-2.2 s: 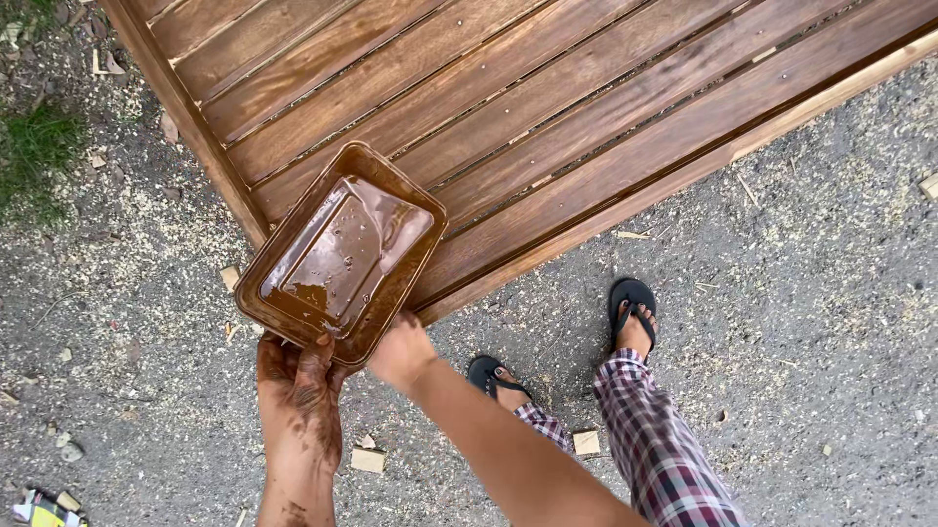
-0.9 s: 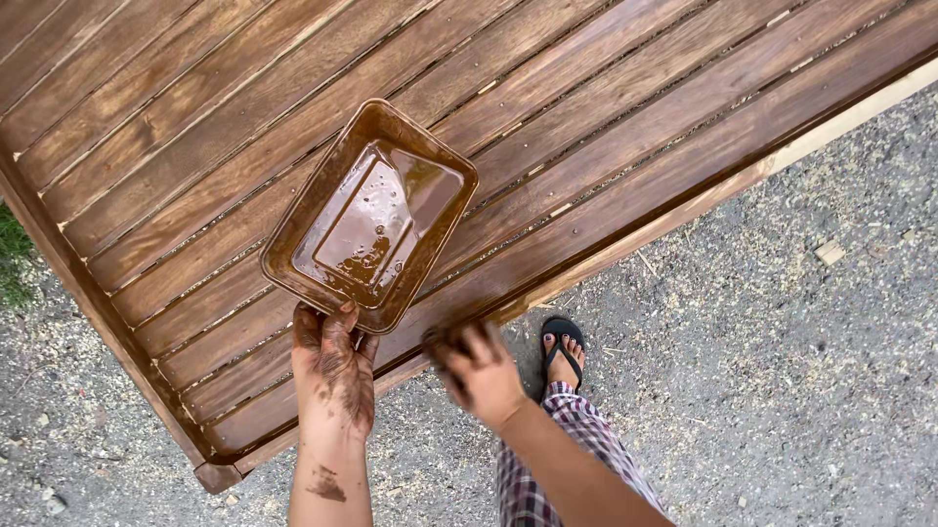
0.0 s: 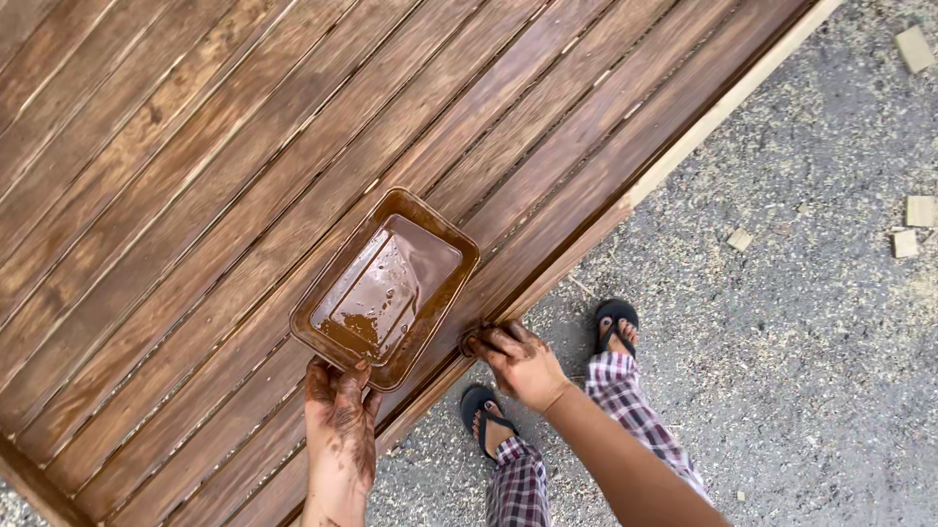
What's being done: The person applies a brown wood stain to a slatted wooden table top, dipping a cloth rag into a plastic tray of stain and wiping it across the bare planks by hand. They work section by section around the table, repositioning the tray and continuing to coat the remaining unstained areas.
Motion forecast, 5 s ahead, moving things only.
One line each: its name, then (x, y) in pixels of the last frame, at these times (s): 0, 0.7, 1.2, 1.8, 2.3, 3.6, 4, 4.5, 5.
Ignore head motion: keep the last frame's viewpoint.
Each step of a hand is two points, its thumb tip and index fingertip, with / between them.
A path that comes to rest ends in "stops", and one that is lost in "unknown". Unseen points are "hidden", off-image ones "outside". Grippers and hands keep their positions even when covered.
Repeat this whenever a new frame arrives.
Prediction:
rectangular plastic stain tray: (384, 288) (526, 146) (558, 145) (608, 114) (588, 92) (522, 42) (593, 6) outside outside
brown-stained cloth rag: (481, 340) (614, 212) (760, 46) (667, 76) (865, 1) (574, 193) (750, 59) (698, 97) outside
left hand: (361, 361)/(342, 340) (519, 218)/(489, 211) (546, 200)/(508, 191) (595, 156)/(551, 138) (567, 136)/(532, 116) (518, 101)/(482, 103) (602, 69)/(557, 68) outside outside/(676, 4)
right hand: (496, 365)/(469, 340) (627, 234)/(609, 211) (750, 59)/(741, 46) (674, 110)/(653, 95) (849, 20)/(845, 10) (600, 239)/(564, 215) (738, 97)/(727, 80) (695, 120)/(677, 102) outside

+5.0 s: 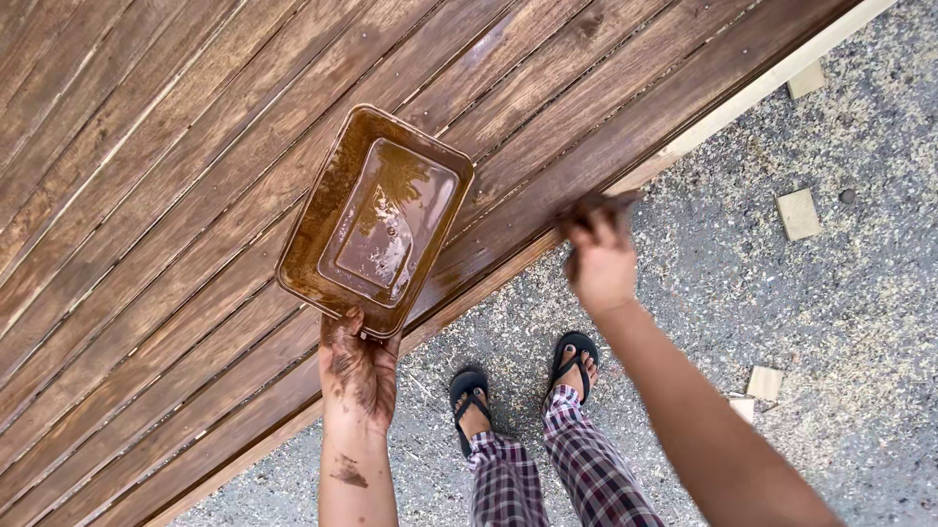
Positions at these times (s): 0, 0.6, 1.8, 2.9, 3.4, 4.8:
rectangular plastic stain tray: (375, 221) (415, 212) (529, 144) (738, 23) (747, 18) (435, 241)
brown-stained cloth rag: (595, 214) (605, 213) (645, 192) outside outside (581, 197)
left hand: (354, 307)/(346, 282) (389, 294)/(377, 268) (484, 199)/(474, 187) (697, 80)/(646, 80) (713, 76)/(665, 86) (427, 342)/(408, 310)
right hand: (574, 247)/(563, 216) (613, 253)/(579, 241) (656, 211)/(630, 177) outside outside (567, 197)/(548, 169)

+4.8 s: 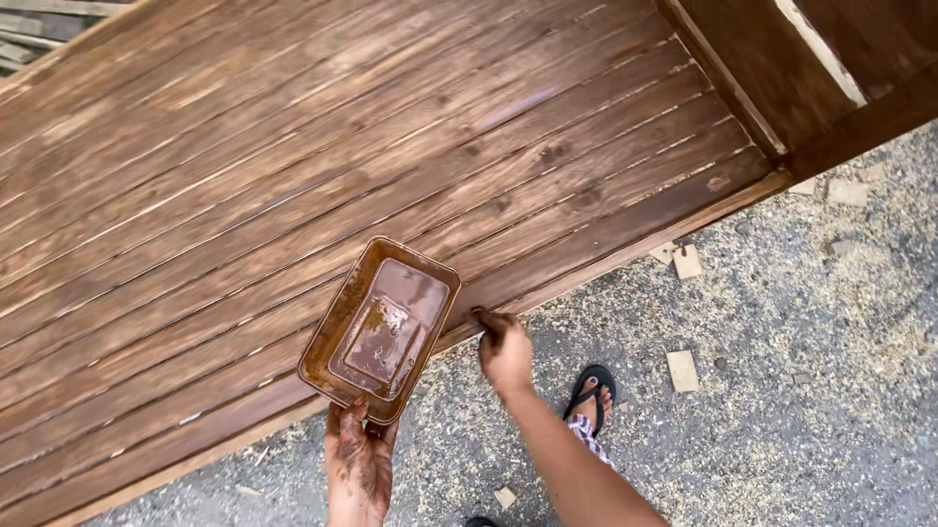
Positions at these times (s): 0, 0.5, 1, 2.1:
rectangular plastic stain tray: (381, 329) (119, 499) outside outside
brown-stained cloth rag: (488, 321) (283, 336) outside outside
left hand: (353, 402)/(348, 377) outside outside outside
right hand: (478, 319)/(470, 297) (293, 363)/(292, 284) outside outside

